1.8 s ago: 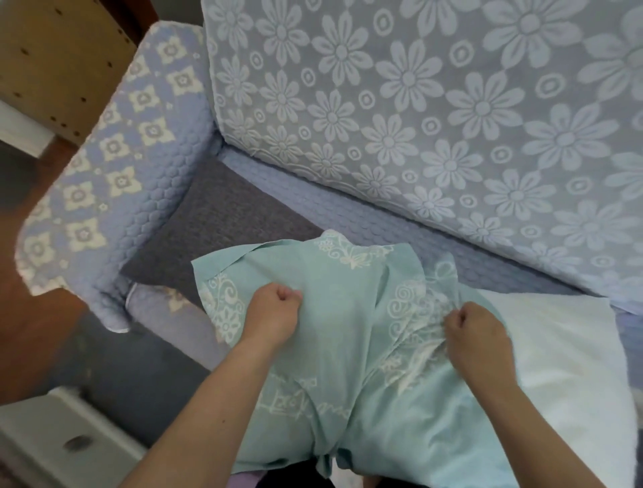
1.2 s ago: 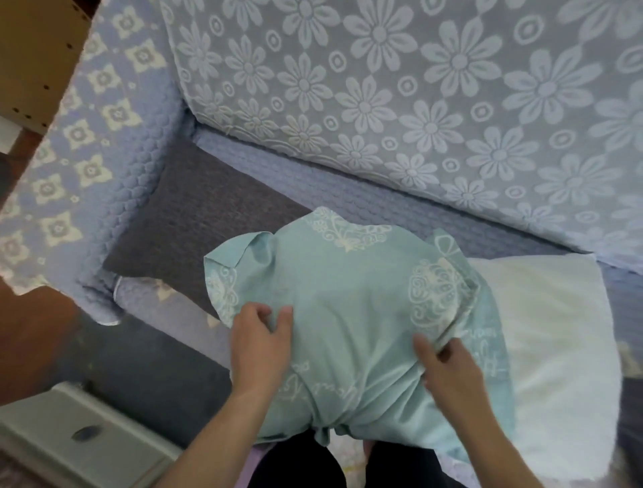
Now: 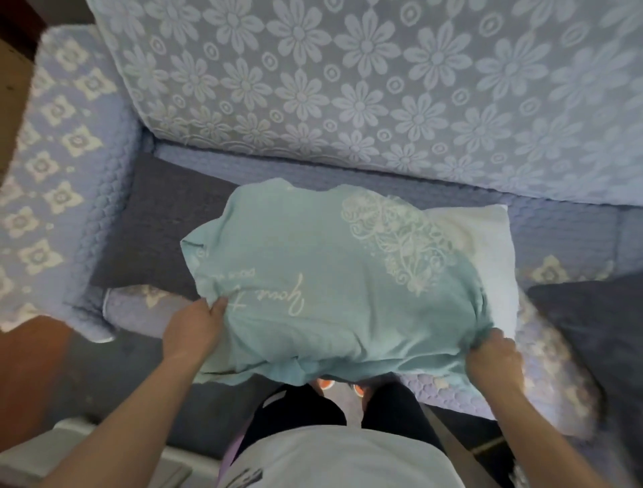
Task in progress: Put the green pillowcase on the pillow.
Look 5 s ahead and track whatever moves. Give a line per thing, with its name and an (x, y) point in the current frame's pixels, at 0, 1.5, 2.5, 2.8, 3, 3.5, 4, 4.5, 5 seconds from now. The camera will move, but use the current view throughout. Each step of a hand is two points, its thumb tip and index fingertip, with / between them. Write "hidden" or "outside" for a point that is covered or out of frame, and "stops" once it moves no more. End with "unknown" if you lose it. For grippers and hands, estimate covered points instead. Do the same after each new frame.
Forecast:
green patterned pillowcase: (337, 287) (290, 292) (294, 293) (305, 296) (309, 294) (315, 295) (311, 281) (318, 295) (326, 292)
white pillow: (487, 257) (422, 235) (398, 231) (408, 232) (412, 231) (420, 239) (417, 217) (434, 246) (458, 263)
left hand: (224, 295)/(213, 316) (232, 255)/(222, 249) (266, 258)/(274, 257) (230, 291)/(226, 287) (244, 295)/(229, 294) (248, 300)/(240, 305) (196, 302)/(183, 326) (213, 292)/(215, 313) (237, 306)/(217, 297)
right hand: (479, 352)/(486, 346) (276, 232)/(278, 228) (299, 222)/(307, 232) (306, 224)/(314, 236) (306, 221)/(314, 235) (305, 223)/(310, 233) (353, 193)/(375, 204) (371, 243)/(390, 249) (405, 301)/(429, 323)

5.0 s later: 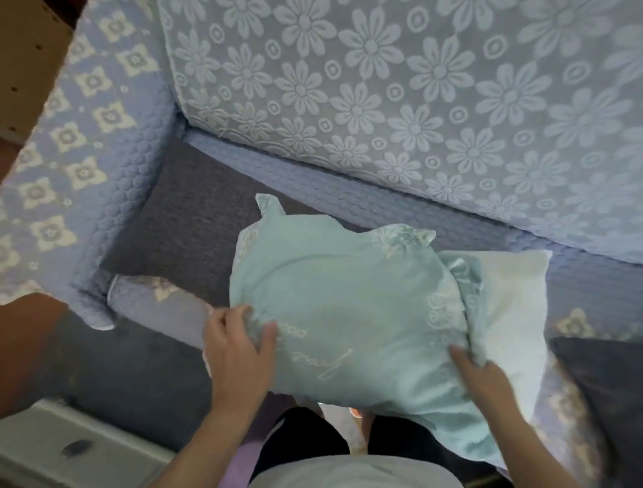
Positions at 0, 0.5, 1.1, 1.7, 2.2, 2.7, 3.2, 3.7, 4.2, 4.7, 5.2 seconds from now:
green patterned pillowcase: (362, 322) (362, 320) (382, 324) (373, 324) (381, 329) (403, 311) (394, 318) (373, 310) (373, 326) (349, 330) (343, 338)
white pillow: (514, 317) (533, 306) (523, 312) (510, 311) (525, 317) (565, 334) (557, 331) (530, 310) (525, 299) (508, 260) (472, 269)
left hand: (269, 325)/(248, 311) (271, 333)/(252, 306) (248, 394)/(246, 403) (257, 384)/(263, 382) (308, 314)/(294, 336) (308, 231)/(303, 257) (256, 258)/(251, 281) (237, 373)/(228, 383) (281, 258)/(249, 237) (212, 265)/(215, 276) (271, 283)/(239, 252)
right hand: (443, 344)/(462, 368) (504, 366)/(505, 368) (350, 389)/(357, 371) (385, 430)/(387, 404) (394, 425)/(414, 432) (414, 385)/(404, 398) (464, 434)/(449, 428) (386, 320)/(397, 289) (412, 380)/(413, 336) (403, 247)/(403, 241) (401, 288)/(408, 280)

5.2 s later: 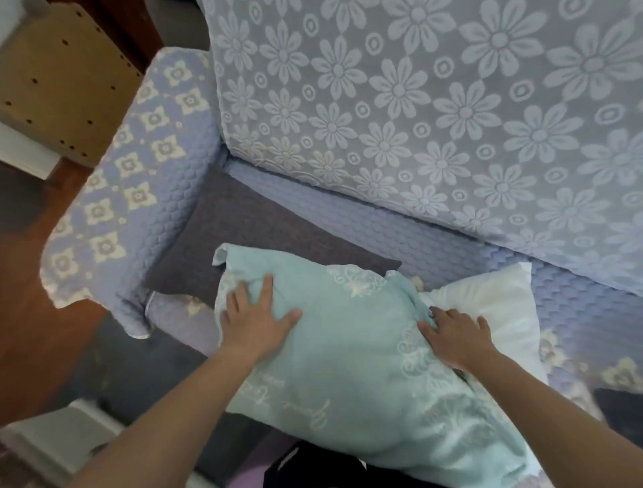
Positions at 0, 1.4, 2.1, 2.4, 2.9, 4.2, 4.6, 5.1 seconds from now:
green patterned pillowcase: (362, 367) (519, 269) (404, 322) (430, 336) (427, 324) (369, 264) (383, 274) (387, 284)
white pillow: (497, 307) outside (606, 417) (639, 409) (621, 436) (497, 361) (500, 392) (492, 446)
left hand: (294, 307)/(267, 275) (385, 265)/(354, 231) (373, 317)/(368, 294) (367, 328)/(357, 296) (371, 204)/(358, 216) (384, 245)/(368, 236) (400, 278)/(390, 265) (390, 446)/(400, 417)
right hand: (423, 321)/(431, 313) outside (475, 347)/(470, 343) (573, 412)/(576, 419) (496, 474)/(495, 476) (496, 284)/(501, 271) (509, 306)/(516, 294) (554, 342)/(557, 341)

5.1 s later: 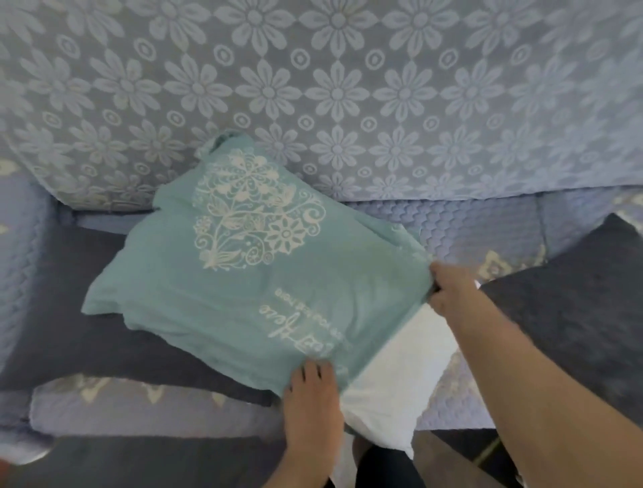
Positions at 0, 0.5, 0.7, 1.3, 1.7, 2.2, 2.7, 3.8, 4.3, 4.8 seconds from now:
green patterned pillowcase: (266, 277) (235, 217) (231, 245) (494, 467) outside outside outside outside outside outside
white pillow: (402, 377) (428, 326) (465, 335) outside outside (526, 137) (448, 222) (323, 259) (284, 292) (214, 129)
left hand: (320, 427)/(321, 394) (205, 307)/(211, 303) (194, 383)/(193, 368) outside unknown
right hand: (422, 264)/(423, 262) (501, 150)/(490, 142) (553, 153)/(529, 126) outside unknown

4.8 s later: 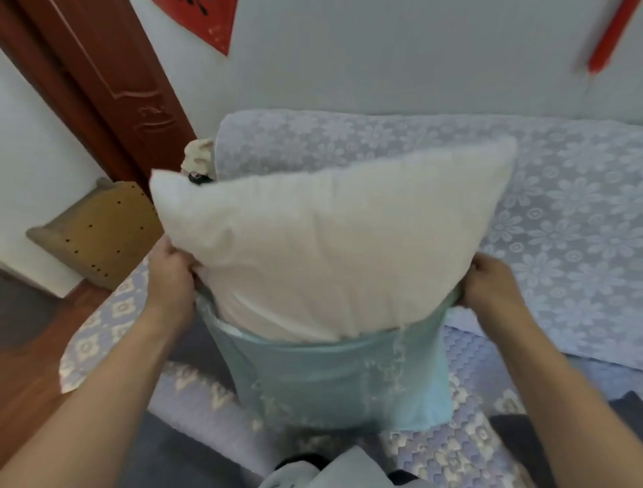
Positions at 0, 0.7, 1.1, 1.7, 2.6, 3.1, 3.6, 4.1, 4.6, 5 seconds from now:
green patterned pillowcase: (337, 377) (416, 333) (423, 346) (375, 362) (408, 379) (418, 377) (438, 380) (435, 384) (442, 394) (436, 394)
white pillow: (332, 247) (489, 170) (487, 186) (428, 242) (557, 423) (557, 423) (557, 423) (557, 423) (580, 428) (577, 441)
dark gray cushion: (568, 448) (568, 448) (568, 448) (568, 448) (568, 448) (568, 448) outside (618, 395) stops
left hand: (200, 250)/(210, 239) (316, 138)/(318, 142) (308, 137)/(319, 148) (307, 178)/(314, 179) (374, 443)/(374, 434) (479, 455)/(486, 452) (537, 471)/(521, 443) (501, 444)/(502, 431) (511, 381)/(534, 388) (537, 371)/(542, 368)
right hand: (461, 269)/(447, 273) (642, 256)/(635, 235) outside (555, 332)/(564, 319) outside outside outside (587, 439)/(581, 436) (540, 415)/(541, 432) outside

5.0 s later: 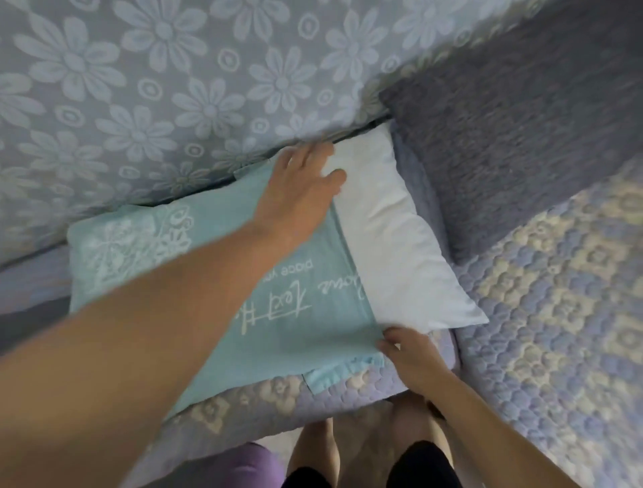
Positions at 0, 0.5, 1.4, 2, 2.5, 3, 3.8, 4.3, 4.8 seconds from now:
green patterned pillowcase: (236, 297) (232, 286) (228, 281) (244, 333) (249, 328) (272, 316) (181, 324) (199, 324) (245, 303)
white pillow: (397, 241) (383, 241) (358, 250) (368, 269) (377, 278) (408, 278) (357, 242) stops
left hand: (323, 188)/(327, 178) (155, 441)/(134, 437) (41, 305)/(64, 325) (94, 370)/(92, 363) (189, 275)/(189, 260) (195, 224)/(194, 233) (166, 435)/(164, 441) (223, 322)/(215, 292) (218, 338)/(215, 311)
right hand: (378, 342)/(375, 344) (322, 303)/(334, 294) (355, 356)/(357, 342) (340, 368)/(332, 359) (306, 178)/(311, 166) (328, 208)/(353, 211) (347, 372)/(381, 379) (319, 253)/(328, 243) (395, 244)/(406, 226)

